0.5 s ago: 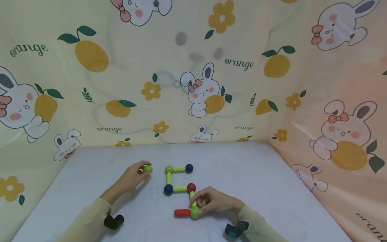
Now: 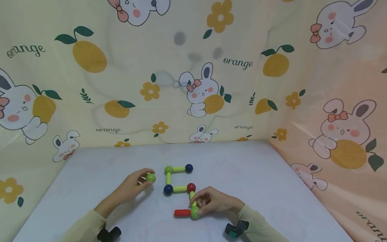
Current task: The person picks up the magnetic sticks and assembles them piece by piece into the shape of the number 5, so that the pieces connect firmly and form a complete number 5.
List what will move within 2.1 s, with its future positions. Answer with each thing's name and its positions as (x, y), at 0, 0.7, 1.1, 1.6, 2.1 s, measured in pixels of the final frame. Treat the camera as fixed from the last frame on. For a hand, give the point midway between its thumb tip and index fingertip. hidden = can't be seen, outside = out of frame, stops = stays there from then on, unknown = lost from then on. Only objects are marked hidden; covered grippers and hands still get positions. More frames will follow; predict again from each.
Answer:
green magnetic ball: (151, 178) (162, 196) (167, 205) (169, 211) (169, 213)
left hand: (158, 177) (169, 197) (175, 207) (176, 211) (175, 214)

